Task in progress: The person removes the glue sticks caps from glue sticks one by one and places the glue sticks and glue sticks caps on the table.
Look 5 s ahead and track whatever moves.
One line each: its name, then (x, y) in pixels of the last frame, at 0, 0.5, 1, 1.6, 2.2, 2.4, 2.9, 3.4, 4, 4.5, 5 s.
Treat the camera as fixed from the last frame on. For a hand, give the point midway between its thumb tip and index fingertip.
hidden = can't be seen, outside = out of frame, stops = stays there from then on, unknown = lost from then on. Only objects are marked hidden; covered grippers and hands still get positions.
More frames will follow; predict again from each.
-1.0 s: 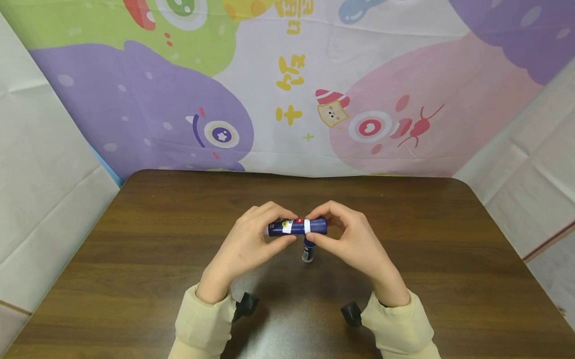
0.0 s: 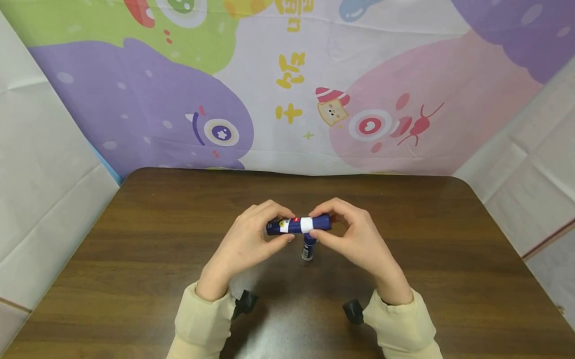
dark blue glue stick: (287, 226) (288, 228) (285, 223) (280, 220) (278, 215) (277, 214) (277, 214) (276, 212) (277, 212) (274, 216) (278, 219)
dark blue cap: (322, 222) (318, 221) (325, 214) (331, 210) (337, 208) (339, 207) (343, 206) (352, 203) (355, 201) (352, 206) (344, 211)
left hand: (291, 226) (291, 226) (286, 223) (282, 218) (278, 215) (278, 215) (278, 213) (276, 212) (277, 213) (275, 214) (279, 218)
right hand: (308, 224) (305, 222) (311, 214) (317, 210) (323, 207) (324, 206) (329, 204) (337, 202) (341, 200) (337, 205) (334, 210)

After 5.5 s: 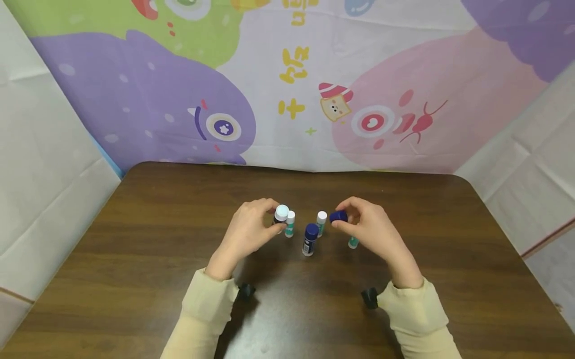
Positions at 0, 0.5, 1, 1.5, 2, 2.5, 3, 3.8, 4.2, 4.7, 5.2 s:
dark blue glue stick: (279, 218) (271, 217) (266, 220) stops
dark blue cap: (339, 217) (340, 219) (337, 224) (336, 228) stops
dark blue glue stick: (309, 246) (309, 246) (309, 246) (309, 246) (309, 246) (309, 246) (309, 246) (308, 247) (307, 246) (301, 233) (298, 226)
dark blue cap: (312, 230) (312, 230) (312, 230) (312, 230) (312, 230) (312, 230) (312, 230) (310, 233) (312, 235) (320, 227) (322, 223)
left hand: (281, 217) (271, 215) (268, 216) (269, 218) (269, 218) (268, 215) (264, 208) (276, 211) (286, 217) (295, 227) (301, 225)
right hand: (330, 216) (330, 218) (330, 222) (331, 224) (332, 225) (332, 226) (333, 220) (302, 230) (304, 233) (308, 226) (309, 222)

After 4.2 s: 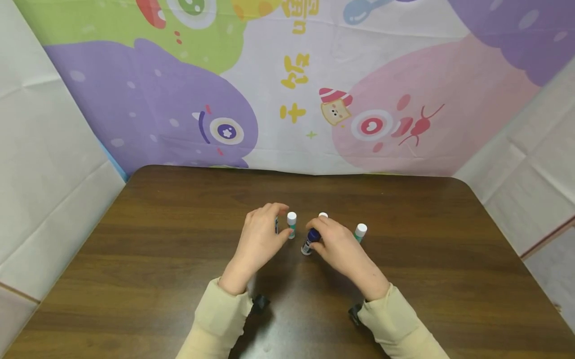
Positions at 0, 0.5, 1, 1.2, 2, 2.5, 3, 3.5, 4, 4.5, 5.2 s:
dark blue glue stick: (308, 246) (303, 233) (300, 226) (300, 223) (296, 217) (295, 218) (295, 219) (296, 221) (297, 221) (296, 220) (296, 225)
dark blue cap: (314, 235) (321, 227) (322, 222) (323, 222) (320, 218) (320, 219) (321, 220) (324, 222) stops
left hand: (287, 218) (296, 227) (303, 226) (302, 223) (298, 216) (299, 217) (297, 218) stops
right hand: (305, 234) (309, 226) (310, 222) (310, 221) (306, 217) (306, 218) (307, 218) (309, 220) stops

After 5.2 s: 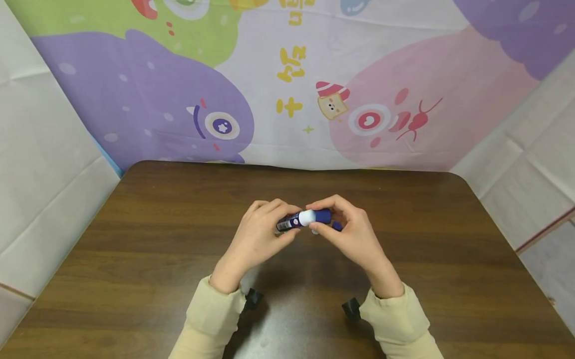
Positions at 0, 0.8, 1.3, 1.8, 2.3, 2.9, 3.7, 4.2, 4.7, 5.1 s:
dark blue glue stick: (293, 221) (288, 222) (281, 223) (277, 226) (274, 230) (271, 232) (272, 232) (271, 232) (271, 232) (270, 238)
dark blue cap: (323, 216) (331, 212) (337, 212) (331, 228) (328, 235) (325, 240) (326, 243) (325, 243) (326, 245) hidden
left hand: (295, 218) (287, 219) (282, 223) (276, 227) (273, 228) (271, 228) (271, 229) (270, 228) (270, 225) (273, 217)
right hand: (307, 216) (316, 210) (321, 211) (318, 225) (320, 232) (319, 237) (320, 241) (321, 241) (321, 237) (306, 217)

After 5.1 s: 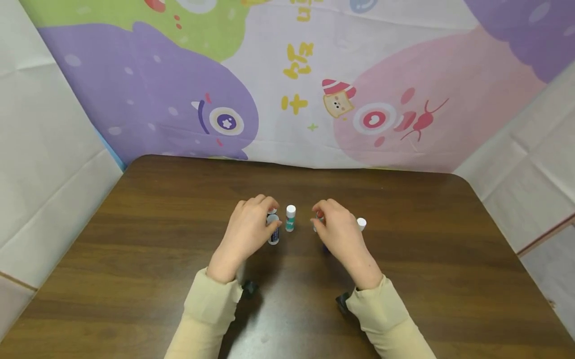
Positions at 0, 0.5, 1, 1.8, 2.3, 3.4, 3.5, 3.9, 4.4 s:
green glue stick: (290, 223) (290, 223) (290, 221) (293, 213) (292, 210) (296, 205) (295, 204) (292, 200) (290, 198)
white cap: (291, 210) (291, 210) (293, 212) (307, 210) (312, 211) (317, 206) stops
left hand: (276, 214) (281, 209) (284, 210) (291, 213) (287, 209) (297, 203) (294, 203) (289, 199) (286, 196)
right hand: (309, 215) (291, 209) (289, 210) (302, 210) (308, 210) stops

